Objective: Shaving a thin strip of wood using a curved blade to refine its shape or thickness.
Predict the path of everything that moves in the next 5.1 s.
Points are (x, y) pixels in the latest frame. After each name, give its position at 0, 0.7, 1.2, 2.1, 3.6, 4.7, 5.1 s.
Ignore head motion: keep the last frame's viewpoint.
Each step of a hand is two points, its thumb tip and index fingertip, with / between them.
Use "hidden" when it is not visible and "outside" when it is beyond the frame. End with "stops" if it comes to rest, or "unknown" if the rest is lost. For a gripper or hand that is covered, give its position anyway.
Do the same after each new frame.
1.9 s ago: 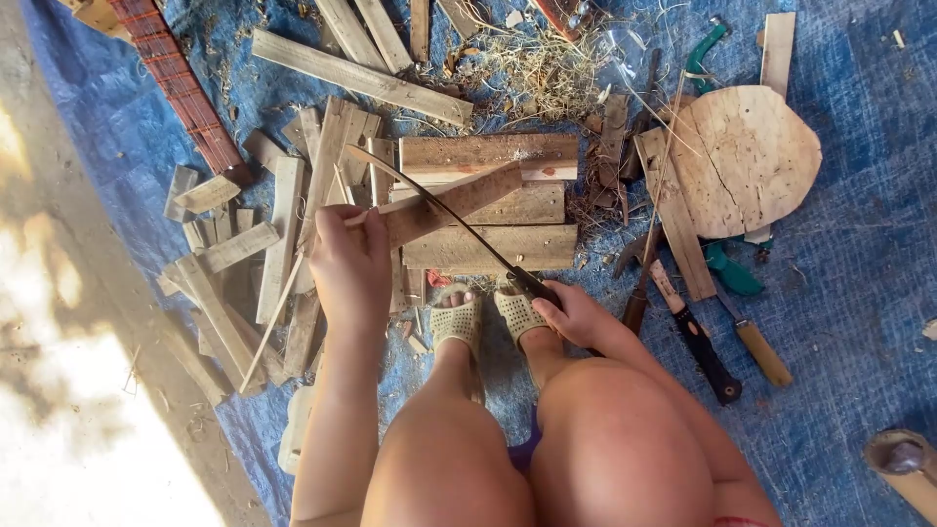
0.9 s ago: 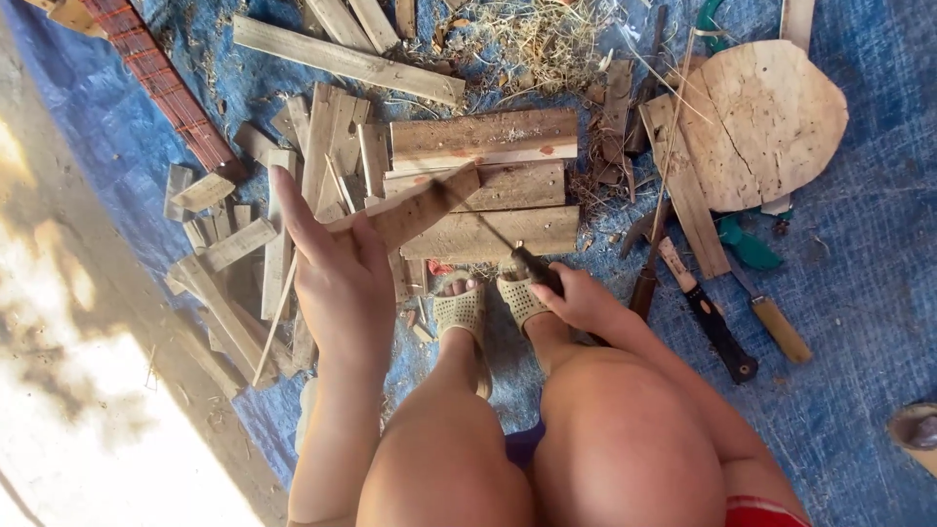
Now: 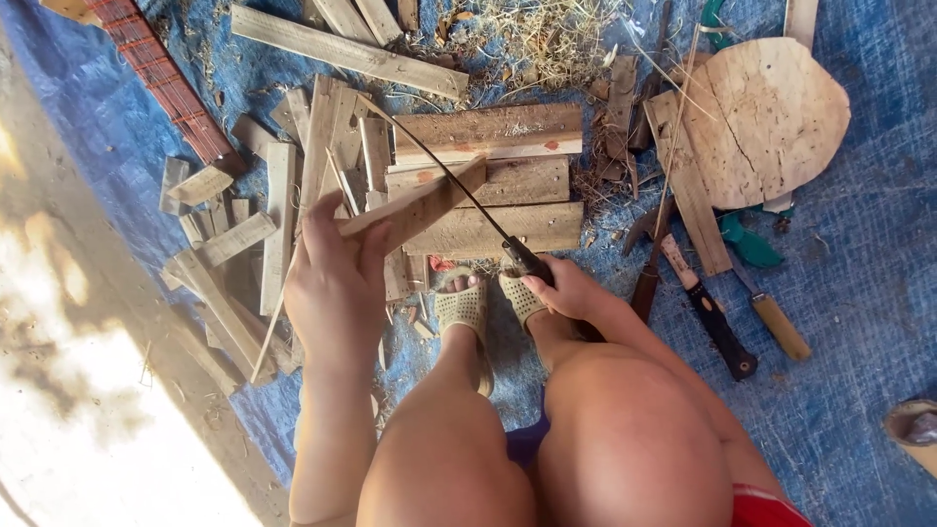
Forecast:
flat wooden slat: (413, 209) (422, 211) (421, 216) (419, 218) (446, 214) (438, 211) (434, 213)
long-handled curved billhook blade: (514, 247) (514, 247) (515, 245) (524, 248) (522, 269) (534, 265) (541, 251)
left hand: (391, 223)/(334, 195) (393, 229)/(349, 231) (389, 230)/(345, 234) (380, 234)/(339, 242) (394, 231)/(386, 287) (373, 240)/(373, 286) (377, 240)/(377, 292)
right hand: (530, 277)/(527, 277) (527, 276)/(533, 271) (525, 274)/(531, 263) (536, 280)/(540, 275) (539, 285)/(536, 277) (546, 280)/(550, 279) (550, 263)/(554, 261)

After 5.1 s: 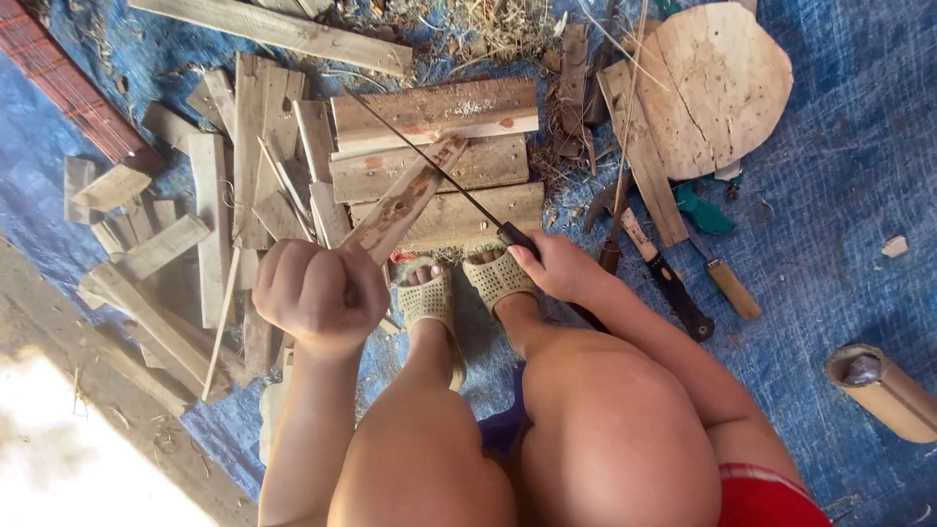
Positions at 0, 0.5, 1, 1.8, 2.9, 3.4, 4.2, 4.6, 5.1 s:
flat wooden slat: (400, 206) (403, 204) (404, 201) (388, 200) (373, 216) (374, 209) stops
long-handled curved billhook blade: (509, 233) (514, 225) (521, 216) (523, 209) (520, 216) (517, 218) (575, 192) (582, 181) (594, 184)
left hand: (339, 242)/(345, 298) (334, 243)/(349, 299) (316, 229)/(330, 292) (284, 223)/(296, 286) (277, 257)/(285, 270) (260, 246)/(290, 250) (258, 311)/(284, 276) (271, 306)/(295, 279) (278, 314)/(296, 277)
right hand: (520, 245)/(522, 241) (519, 238)/(526, 237) (523, 234)/(535, 230) (527, 224)/(543, 229) (519, 232)/(531, 244) (516, 238)/(526, 246) (572, 214)/(597, 204) (578, 197)/(597, 176) (482, 149)/(470, 126)

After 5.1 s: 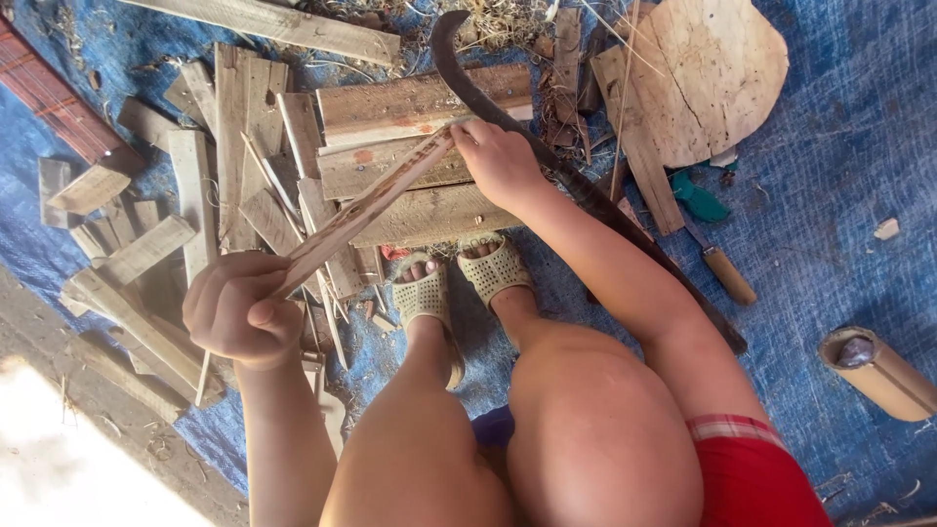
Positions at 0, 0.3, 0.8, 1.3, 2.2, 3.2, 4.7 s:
flat wooden slat: (363, 211) (365, 207) (365, 206) (365, 206) (329, 238) (332, 185) (359, 195)
long-handled curved billhook blade: (574, 180) (574, 180) (574, 180) (574, 180) (574, 180) (570, 181) (472, 235)
left hand: (264, 328)/(281, 288) (240, 294)/(269, 283) (242, 296)/(269, 284) (251, 294)/(272, 282) (186, 311)/(218, 300) (268, 191)/(49, 202) (299, 219)/(266, 226)
right hand: (466, 148)/(453, 126) (461, 139)/(460, 130) (463, 135)/(462, 126) (467, 135)/(466, 131) (500, 117)/(497, 118) (566, 204)/(592, 202) (498, 264)/(501, 266)

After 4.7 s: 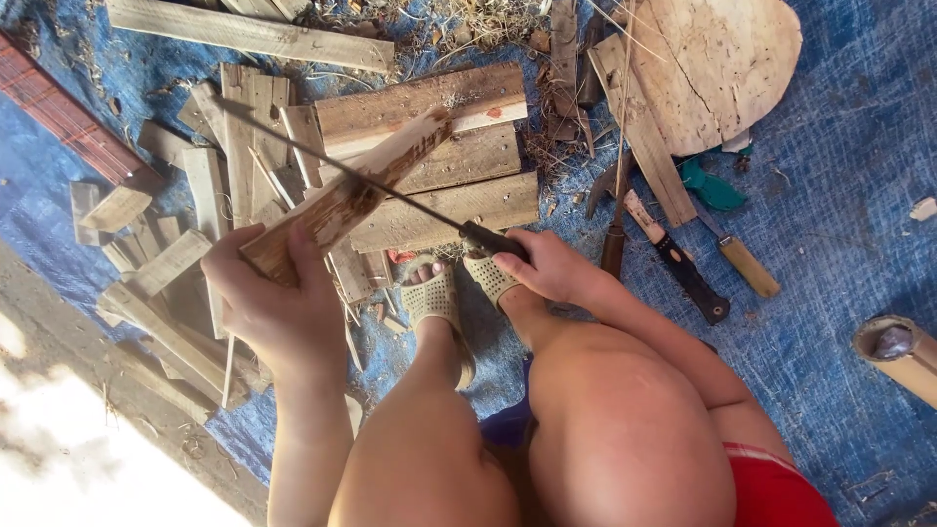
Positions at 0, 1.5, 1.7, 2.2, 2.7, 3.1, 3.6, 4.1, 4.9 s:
long-handled curved billhook blade: (474, 233) (497, 203) (491, 201) (487, 194) (485, 203) (494, 201) (489, 207) stops
left hand: (290, 224)/(257, 233) (288, 236)/(252, 252) (290, 240)/(253, 254) (282, 237)/(245, 249) (287, 241)/(254, 253) (299, 242)/(267, 256) (285, 245)/(249, 259) (291, 246)/(258, 260) (292, 248)/(261, 258)
right hand: (502, 261)/(506, 263) (512, 222)/(516, 237) (511, 225)/(514, 239) (510, 210)/(511, 222) (509, 226)/(511, 239) (515, 222)/(520, 232) (509, 231)/(523, 224) (508, 233)/(522, 228) (510, 232)/(518, 256)

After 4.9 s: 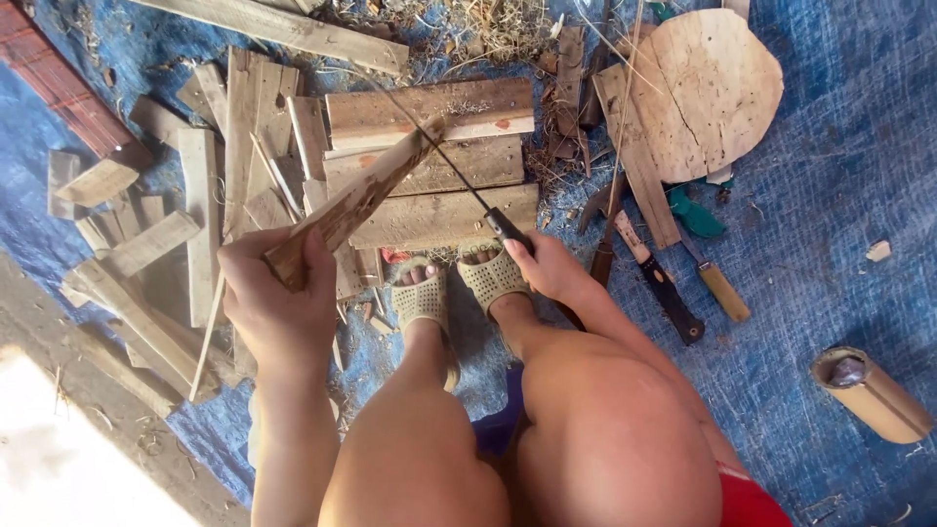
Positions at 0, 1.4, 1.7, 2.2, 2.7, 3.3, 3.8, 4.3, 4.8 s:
right hand: (511, 239)/(515, 264) (511, 246)/(519, 243) (506, 257)/(518, 247) (521, 241)/(532, 243) (524, 232)/(524, 247) (511, 245)/(514, 260) (523, 233)/(528, 244) (519, 230)/(529, 243) (513, 248)/(518, 263)

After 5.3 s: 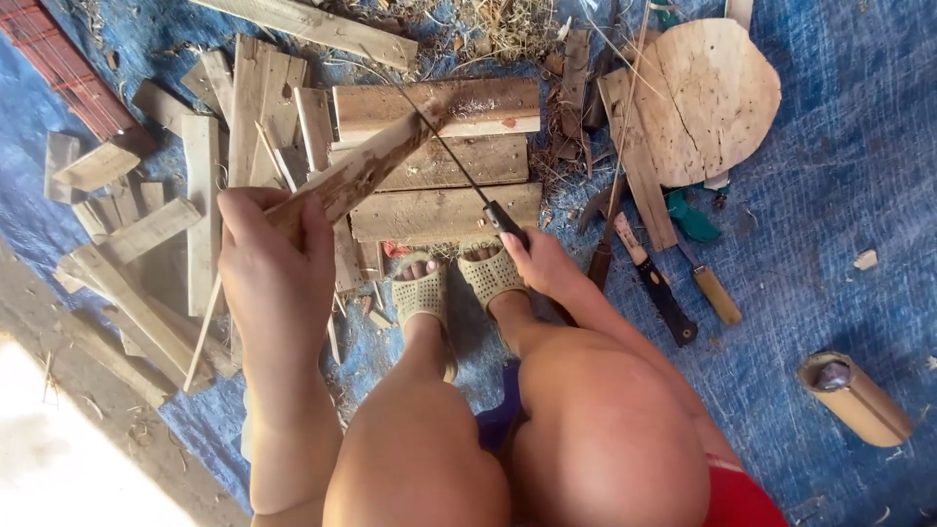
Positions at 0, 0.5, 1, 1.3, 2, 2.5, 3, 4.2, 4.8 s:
flat wooden slat: (362, 168) (350, 172) (366, 177) (353, 187) (347, 191) (351, 181) (355, 176) (226, 246) (235, 338)
long-handled curved billhook blade: (495, 212) (501, 202) (508, 200) (509, 203) (514, 202) (507, 203) (508, 217) (520, 214) (519, 210)
left hand: (305, 201)/(274, 204) (290, 197)/(252, 196) (311, 208)/(280, 207) (305, 225)/(261, 226) (302, 209)/(246, 190) (326, 210)/(218, 166) (329, 198)/(296, 189) (131, 221)/(116, 215) (157, 300)/(137, 290)
right hand: (507, 233)/(513, 254) (514, 225)/(525, 232) (519, 219)/(526, 234) (522, 222)/(529, 236) (522, 218)/(529, 228) (518, 224)/(519, 246) (519, 237)/(524, 264) (528, 231)/(530, 256) (528, 219)/(530, 251)

